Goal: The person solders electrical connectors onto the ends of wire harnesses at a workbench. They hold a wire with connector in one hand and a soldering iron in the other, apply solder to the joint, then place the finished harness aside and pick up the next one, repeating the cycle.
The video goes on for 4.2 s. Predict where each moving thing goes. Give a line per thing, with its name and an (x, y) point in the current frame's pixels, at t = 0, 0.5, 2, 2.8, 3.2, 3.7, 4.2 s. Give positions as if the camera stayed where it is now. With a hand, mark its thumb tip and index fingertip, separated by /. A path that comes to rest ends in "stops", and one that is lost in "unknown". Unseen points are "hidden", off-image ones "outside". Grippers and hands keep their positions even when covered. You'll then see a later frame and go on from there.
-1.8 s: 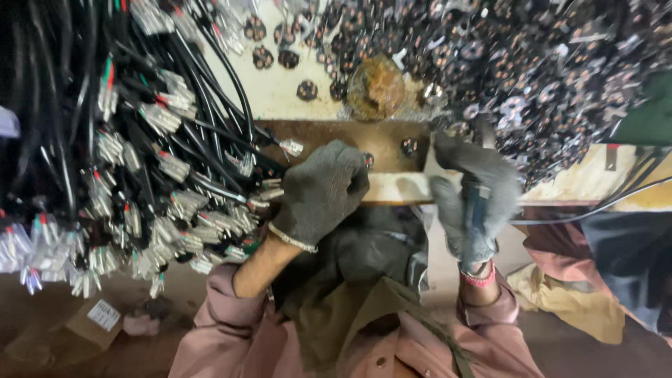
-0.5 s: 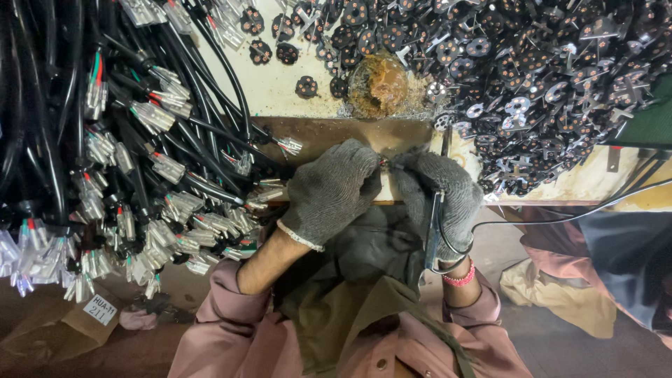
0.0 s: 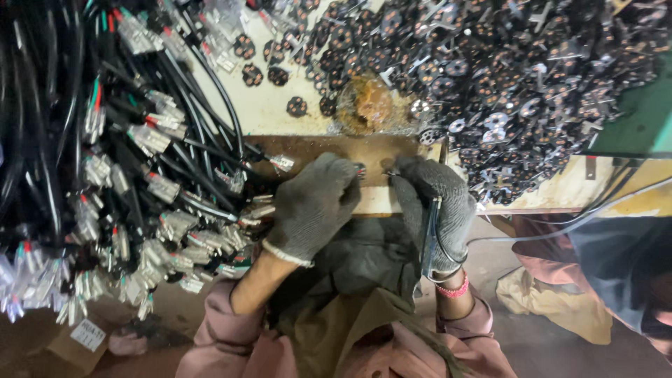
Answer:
blue-handled soldering iron: (435, 208) (455, 240) (455, 214) (463, 213) (463, 213) (502, 228) (421, 246)
black wire harness with round connector attached: (359, 171) (375, 181) hidden hidden hidden hidden hidden
round black connector with metal tab: (390, 168) (401, 155) stops
left hand: (357, 181)/(349, 180) (374, 203)/(369, 185) (335, 191)/(325, 169) (250, 134)/(240, 126) (143, 228)/(103, 202) (343, 243)/(353, 221) (359, 249)/(361, 227)
right hand: (403, 182)/(421, 171) (407, 225)/(408, 216) (424, 188)/(421, 195) (452, 187)/(443, 161) (454, 186)/(441, 164) (430, 198)/(433, 189) (397, 207)/(401, 191)

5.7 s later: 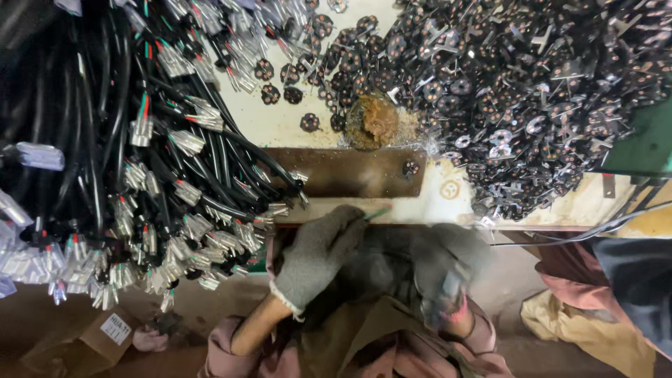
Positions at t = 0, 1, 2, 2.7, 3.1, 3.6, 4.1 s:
blue-handled soldering iron: (454, 278) (425, 248) (460, 235) (428, 228) (430, 244) stops
round black connector with metal tab: (411, 168) (411, 168) (411, 168) (385, 179) (386, 180) (386, 180) hidden
black wire harness with red and green leads: (370, 216) (371, 213) (364, 164) (371, 185) hidden hidden hidden
left hand: (361, 225)/(360, 216) (359, 222)/(365, 218) (359, 175)/(349, 172) (371, 197)/(366, 189) (379, 197)/(377, 184) stops
right hand: (404, 226)/(408, 209) (387, 239)/(400, 223) (428, 203)/(443, 201) (390, 211)/(411, 188) (401, 238)/(419, 214) (400, 236)/(415, 215) (401, 234)/(414, 217)

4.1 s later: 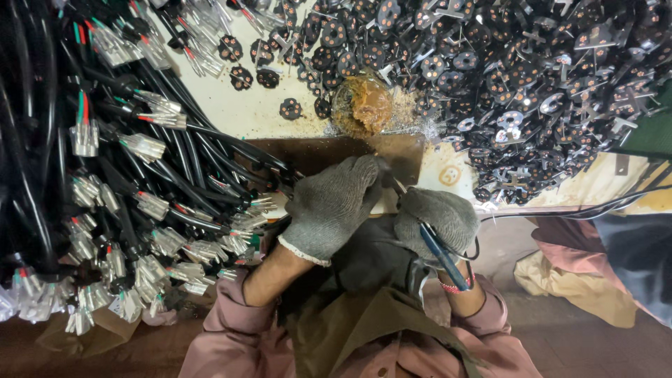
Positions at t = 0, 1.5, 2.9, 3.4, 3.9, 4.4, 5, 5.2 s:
blue-handled soldering iron: (423, 227) (418, 226) (477, 264) (435, 215) (439, 240) (442, 217) (449, 206) (437, 208)
round black connector with metal tab: hidden hidden (374, 175) (374, 171) (374, 166) (379, 161) (371, 158) (377, 159)
left hand: (376, 183)/(374, 168) (377, 184)/(375, 169) (372, 187)/(365, 186) (380, 199)/(370, 190) (375, 177)/(361, 175) (369, 209)/(376, 176) (363, 200)/(363, 187) (367, 196)/(367, 183)
right hand: (398, 217)/(411, 198) (392, 215)/(404, 201) (420, 208)/(427, 200) (400, 196)/(400, 185) (407, 208)/(406, 212) (407, 199)/(408, 189) (415, 201)/(430, 178) (412, 194)/(420, 173)

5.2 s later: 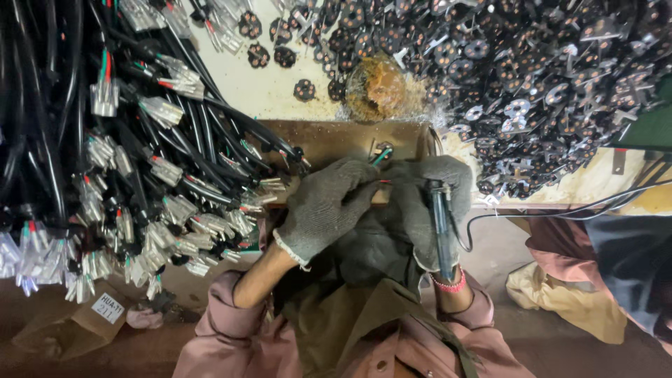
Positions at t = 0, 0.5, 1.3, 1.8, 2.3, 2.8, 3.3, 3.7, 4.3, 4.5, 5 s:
blue-handled soldering iron: (439, 205) (450, 202) (456, 208) (423, 209) (423, 209) (424, 206) (440, 208) (423, 226) (418, 234) (419, 225) (420, 226)
round black connector with metal tab: (383, 151) (388, 161) (329, 48) (381, 171) (381, 160) stops
black wire harness with red and green leads: (376, 173) (389, 182) (343, 69) (377, 186) (380, 170) hidden hidden hidden hidden hidden hidden
left hand: (372, 187)/(372, 175) (383, 194)/(380, 184) (350, 87)/(344, 79) (368, 197)/(369, 183) (373, 184)/(373, 169) (375, 183)/(374, 165) (375, 172)/(371, 164) (379, 179)/(373, 165) (381, 191)/(378, 172) (377, 177)/(373, 166) (382, 184)/(372, 169)
right hand: (414, 190)/(423, 170) (409, 183)/(432, 175) (423, 176)/(445, 174) (395, 179)/(395, 163) (386, 183)/(393, 160) (387, 192)/(402, 163) (395, 193)/(406, 181) (406, 220)/(409, 209) (400, 228)/(403, 216) (402, 223)/(408, 204) (398, 219)/(405, 204)

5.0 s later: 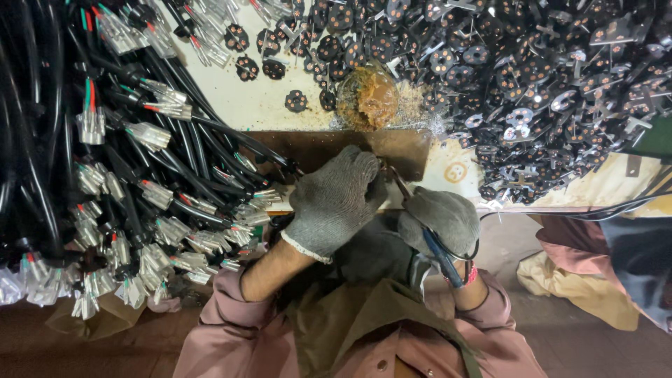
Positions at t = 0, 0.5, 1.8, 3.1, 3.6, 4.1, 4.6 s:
blue-handled soldering iron: (423, 226) (423, 224) (483, 194) hidden (449, 207) (434, 203) hidden
round black connector with metal tab: (382, 165) hidden (364, 166) (368, 148) (383, 162) (378, 166) hidden
left hand: (382, 186)/(372, 172) (386, 190)/(375, 172) (366, 175)/(357, 176) (367, 162)/(360, 150) (371, 172)/(366, 169) (353, 200)/(352, 182) (429, 208)/(434, 205)
right hand: (401, 218)/(407, 203) (399, 214)/(409, 200) (451, 168)/(462, 159) (402, 178)/(390, 156) (420, 190)/(438, 175) (407, 182)/(420, 153) (423, 176)/(442, 152)

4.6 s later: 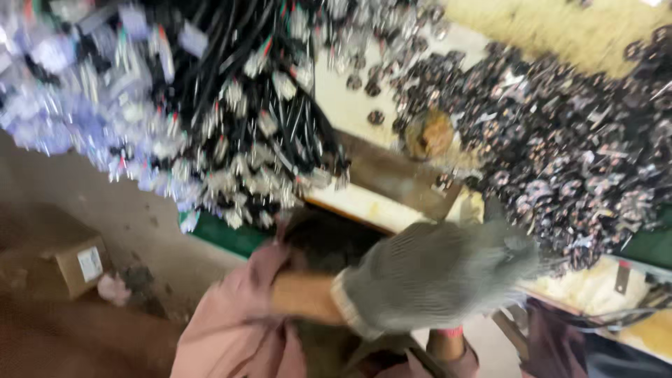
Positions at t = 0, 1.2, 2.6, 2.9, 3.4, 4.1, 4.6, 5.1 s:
blue-handled soldering iron: hidden (478, 248) (450, 259) (446, 274) (436, 282) (463, 270) (467, 269) (463, 262)
black wire harness with red and green leads: hidden (293, 149) (395, 226) (397, 230) (399, 234) (402, 240) (411, 230) (385, 195)
left hand: (453, 239)/(457, 240) (301, 185)/(287, 150) (387, 230)/(393, 216) (387, 230)/(393, 215) (383, 241)/(392, 237) (392, 248)/(397, 238) (400, 228)/(398, 221) (402, 191)/(399, 185)
right hand: (446, 229)/(467, 215) (477, 213)/(484, 205) (410, 234)/(433, 225) (408, 246)/(416, 233) (412, 251)/(417, 237) (419, 245)/(448, 236) (426, 237)/(449, 228) (434, 217)/(449, 206)

